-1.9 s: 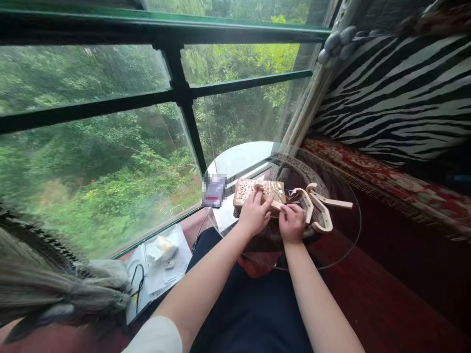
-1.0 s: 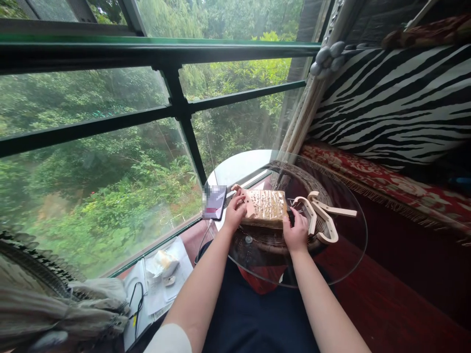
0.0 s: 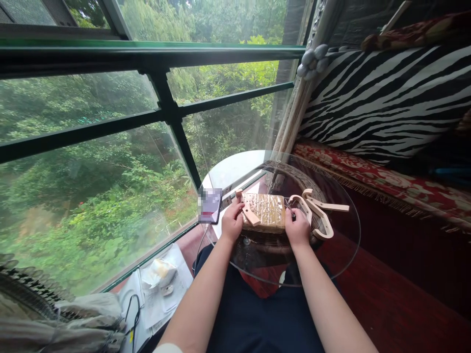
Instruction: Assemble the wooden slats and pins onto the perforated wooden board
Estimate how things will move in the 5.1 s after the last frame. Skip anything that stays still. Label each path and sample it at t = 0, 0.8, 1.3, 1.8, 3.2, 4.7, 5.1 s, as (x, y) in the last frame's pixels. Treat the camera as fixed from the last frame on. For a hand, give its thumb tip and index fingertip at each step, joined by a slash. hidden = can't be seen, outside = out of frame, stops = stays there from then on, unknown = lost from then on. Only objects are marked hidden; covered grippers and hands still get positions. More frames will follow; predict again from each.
black-handled screwdriver: (293, 215) hidden hidden hidden (253, 211) (251, 204) (248, 196)
left hand: (241, 213)/(245, 203) (240, 209)/(241, 203) (235, 203)/(235, 196) (237, 204)/(236, 201) (241, 211)/(241, 198) stops
right hand: (290, 209)/(287, 210) (293, 206)/(293, 207) (296, 207)/(295, 208) (295, 198)/(295, 200) (244, 197)/(249, 199) (243, 205)/(241, 203) (243, 203)/(241, 201)

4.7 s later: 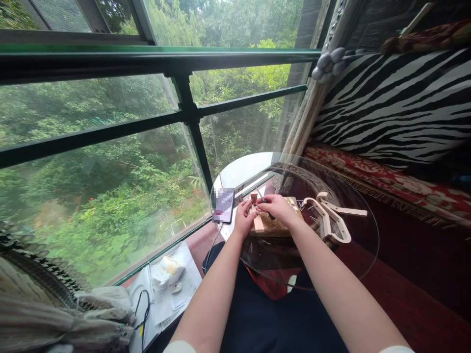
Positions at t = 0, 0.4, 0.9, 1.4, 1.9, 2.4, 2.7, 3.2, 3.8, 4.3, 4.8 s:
black-handled screwdriver: (266, 206) (263, 198) (261, 199) (259, 199) (261, 198) (259, 198) (261, 198) (261, 198) (263, 180) (274, 182) (274, 185)
right hand: (258, 206)/(256, 204) (258, 205)/(255, 202) (257, 203)/(254, 203) (254, 204)/(253, 205) (258, 204)/(255, 204) (254, 202)/(253, 204) (255, 203)/(253, 203) (254, 202)/(253, 201) (269, 192)/(261, 179) (268, 181)/(267, 185) (269, 181)/(264, 186)

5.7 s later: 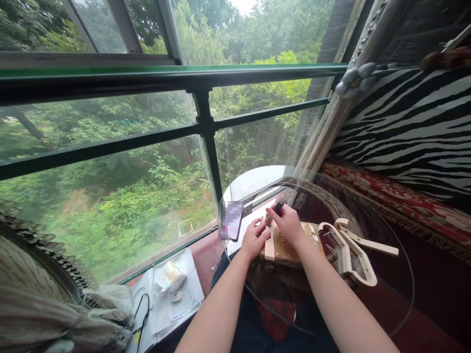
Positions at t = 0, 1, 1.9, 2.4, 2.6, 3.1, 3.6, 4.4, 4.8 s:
black-handled screwdriver: (276, 209) (281, 203) (284, 205) (287, 216) (285, 219) (284, 220) (278, 221) (282, 215) (288, 232)
right hand: (267, 208)/(271, 213) (278, 204)/(277, 202) (279, 200)/(278, 199) (286, 216)/(286, 214) (288, 215)/(288, 216) (285, 219)/(283, 219) (278, 226)/(283, 227) (286, 208)/(287, 213) (289, 210)/(291, 214)

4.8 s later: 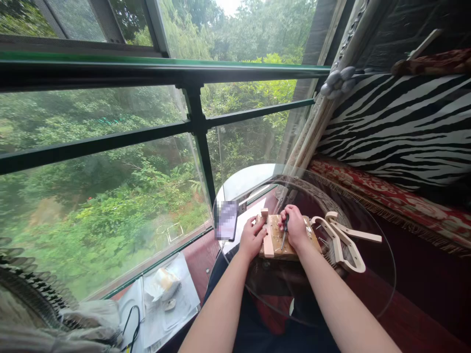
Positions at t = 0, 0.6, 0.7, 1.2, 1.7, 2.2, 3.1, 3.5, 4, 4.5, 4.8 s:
black-handled screwdriver: (285, 227) (283, 206) (284, 206) (292, 208) (289, 208) (281, 205) (288, 207) (284, 208) (281, 204) stops
right hand: (285, 206)/(287, 210) (284, 199)/(286, 197) (284, 197)/(290, 191) (297, 199)/(300, 196) (290, 199)/(294, 196) (276, 205)/(282, 193) (286, 204)/(292, 196) (283, 205)/(288, 198) (277, 204)/(280, 195) (278, 205)/(277, 198) (276, 204)/(274, 198)

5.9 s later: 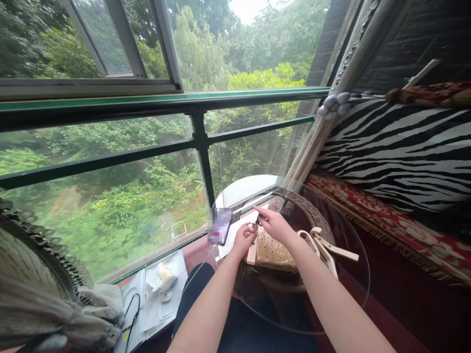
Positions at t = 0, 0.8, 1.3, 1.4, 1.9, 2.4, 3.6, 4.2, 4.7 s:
black-handled screwdriver: (258, 219) (257, 217) (256, 220) (256, 221) (255, 218) (255, 218) (263, 221) (262, 225) (267, 241)
left hand: (258, 232)/(252, 235) (256, 231)/(253, 234) (255, 231)/(252, 233) (255, 231)/(252, 233) (255, 231)/(253, 233) (255, 231)/(253, 233) (256, 231)/(257, 232) stops
right hand: (260, 217)/(250, 206) (257, 211)/(252, 207) (254, 215)/(260, 221) (255, 216)/(261, 222) (255, 211)/(253, 204) (255, 211)/(251, 205) (266, 214)/(266, 209) (267, 217)/(266, 221) (259, 227)/(263, 234)

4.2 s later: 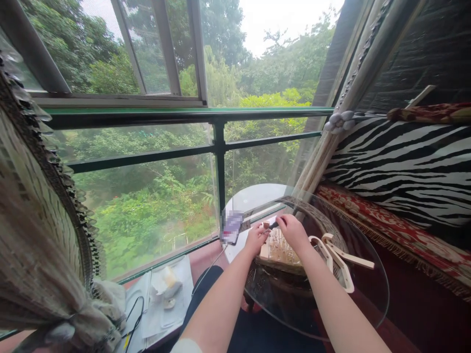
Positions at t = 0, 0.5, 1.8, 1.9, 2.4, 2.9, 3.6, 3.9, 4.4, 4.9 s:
black-handled screwdriver: (274, 225) (279, 241) (274, 243) (276, 243) (277, 243) (278, 243) (287, 237) (285, 237) (287, 237) (274, 220)
left hand: (268, 232)/(271, 230) (268, 234)/(271, 232) (266, 234)/(269, 233) (266, 235)/(269, 234) (262, 232)/(264, 228) stops
right hand: (279, 216)/(278, 221) (271, 227)/(275, 235) (266, 229)/(269, 237) (265, 229)/(269, 237) (263, 231)/(270, 236) (265, 228)/(270, 235) (286, 230)/(285, 225) (283, 233)/(280, 230) (288, 228)/(286, 224) (273, 224)/(269, 217)

